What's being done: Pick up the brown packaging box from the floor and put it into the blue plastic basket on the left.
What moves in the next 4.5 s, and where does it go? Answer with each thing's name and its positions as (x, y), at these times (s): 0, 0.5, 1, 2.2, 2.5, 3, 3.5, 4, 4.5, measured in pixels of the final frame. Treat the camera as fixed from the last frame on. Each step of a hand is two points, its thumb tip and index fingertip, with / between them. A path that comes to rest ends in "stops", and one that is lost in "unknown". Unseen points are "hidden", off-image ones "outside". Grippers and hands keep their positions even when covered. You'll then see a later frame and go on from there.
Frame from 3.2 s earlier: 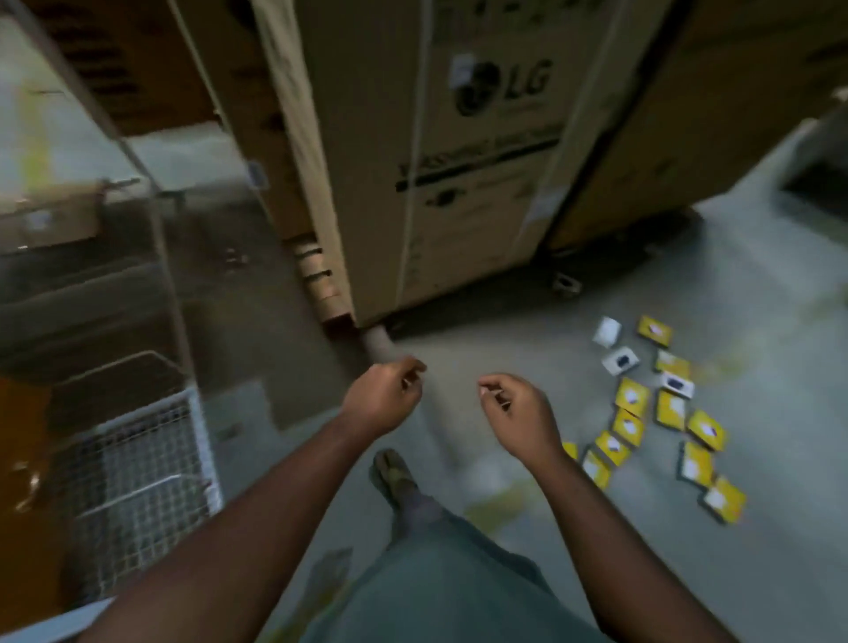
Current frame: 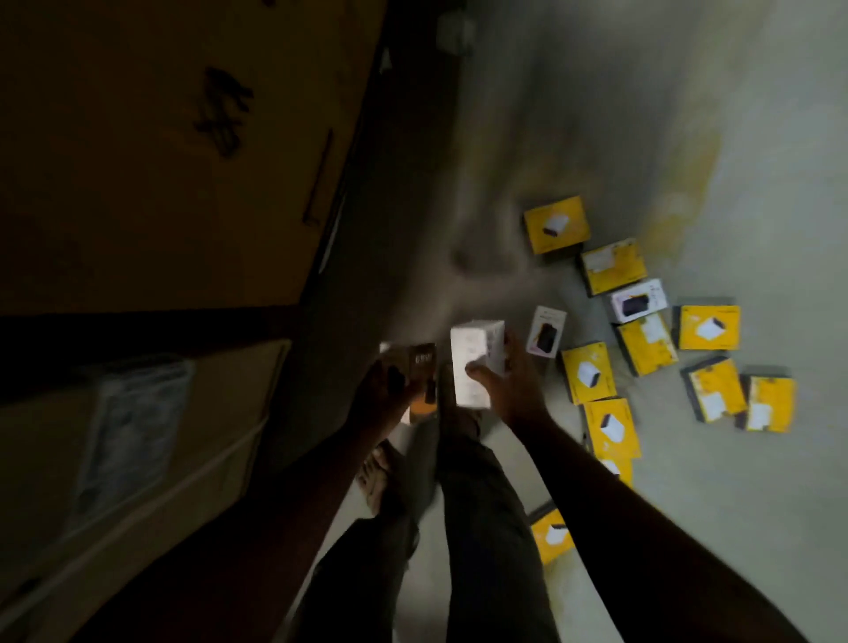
brown and white 65W charger box: (411, 381) outside hidden hidden hidden hidden hidden hidden hidden
right hand: (468, 371)/(486, 338) outside unknown

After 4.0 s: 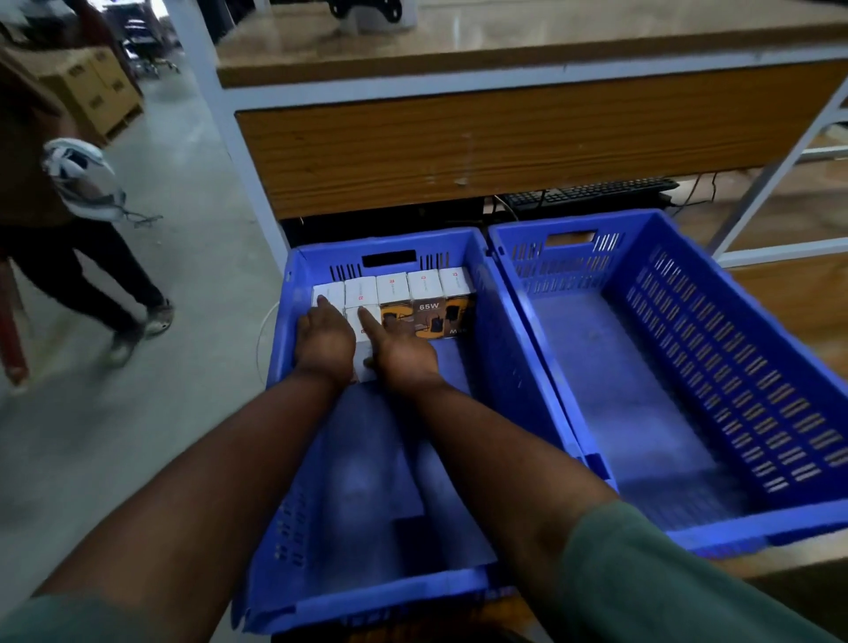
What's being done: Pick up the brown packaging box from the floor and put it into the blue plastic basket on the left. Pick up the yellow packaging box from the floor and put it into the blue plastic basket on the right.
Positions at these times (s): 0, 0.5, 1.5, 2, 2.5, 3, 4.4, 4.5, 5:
left hand: (348, 345)/(317, 303) (363, 343)/(363, 297) outside unknown
right hand: (370, 360)/(365, 305) (401, 360)/(403, 325) unknown

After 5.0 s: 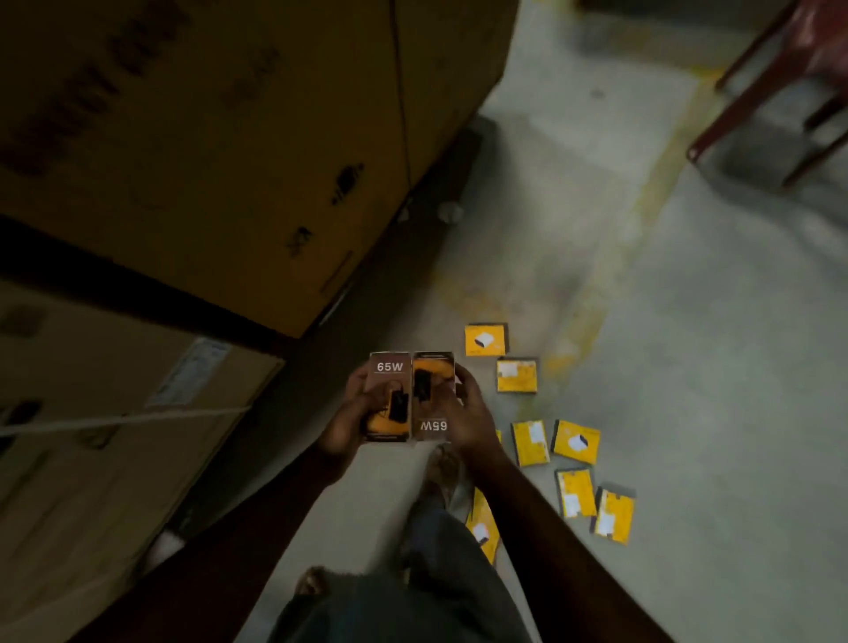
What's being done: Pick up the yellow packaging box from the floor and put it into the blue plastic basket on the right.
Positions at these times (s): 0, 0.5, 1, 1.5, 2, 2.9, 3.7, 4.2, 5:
brown and white 65W charger box: (388, 395) outside outside hidden hidden hidden hidden hidden hidden
brown and white 65W charger box: (433, 395) outside outside hidden hidden hidden hidden hidden hidden
left hand: (391, 389)/(387, 365) outside outside unknown
right hand: (434, 374)/(442, 365) outside/(92, 623) outside unknown

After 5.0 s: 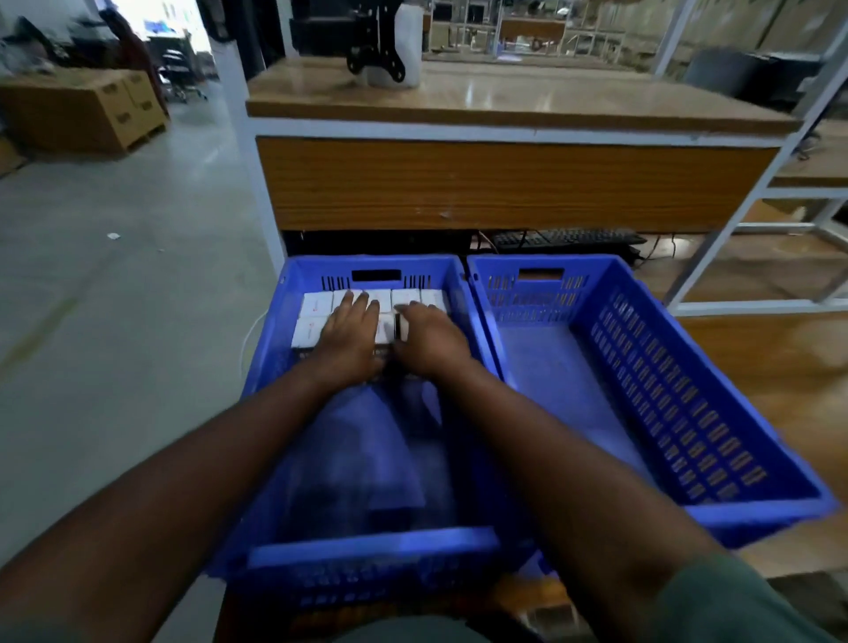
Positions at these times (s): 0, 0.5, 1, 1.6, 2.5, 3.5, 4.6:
brown and white 65W charger box: (355, 334) (377, 352) stops
brown and white 65W charger box: (386, 331) (412, 350) stops
left hand: (387, 358)/(369, 303) (529, 455)/(546, 427) outside unknown
right hand: (391, 343)/(397, 308) (566, 473)/(560, 452) outside unknown

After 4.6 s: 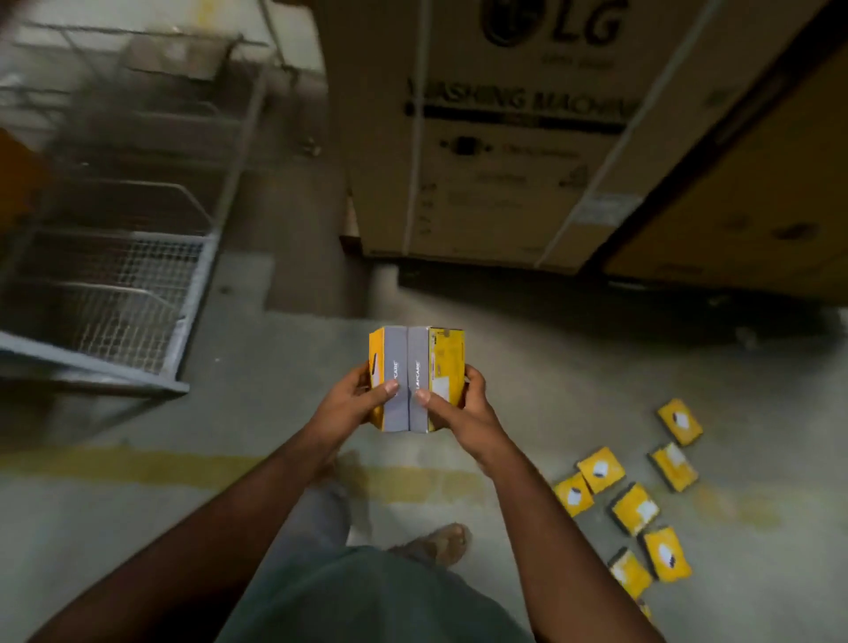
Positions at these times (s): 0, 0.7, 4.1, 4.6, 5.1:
yellow charger box: (388, 378) (24, 177) outside outside outside
yellow charger box: (436, 378) (128, 173) outside outside outside
left hand: (399, 387)/(391, 370) outside/(40, 179) outside outside outside
right hand: (418, 392)/(453, 363) (110, 182)/(141, 168) outside outside outside

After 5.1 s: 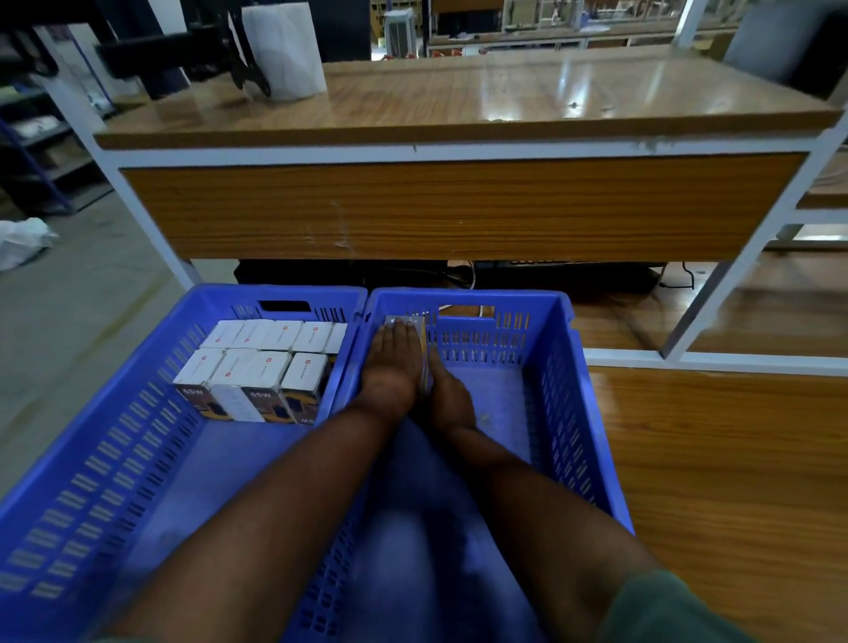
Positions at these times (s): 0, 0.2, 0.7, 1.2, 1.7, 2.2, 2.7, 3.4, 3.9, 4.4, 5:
yellow charger box: (398, 339) (399, 338) (397, 362) (397, 362) hidden hidden hidden hidden hidden hidden hidden
left hand: (419, 364)/(404, 321) (413, 363)/(401, 320) (374, 410)/(381, 384) outside unknown
right hand: (418, 374)/(421, 350) (421, 387)/(434, 354) (428, 402)/(426, 396) outside unknown

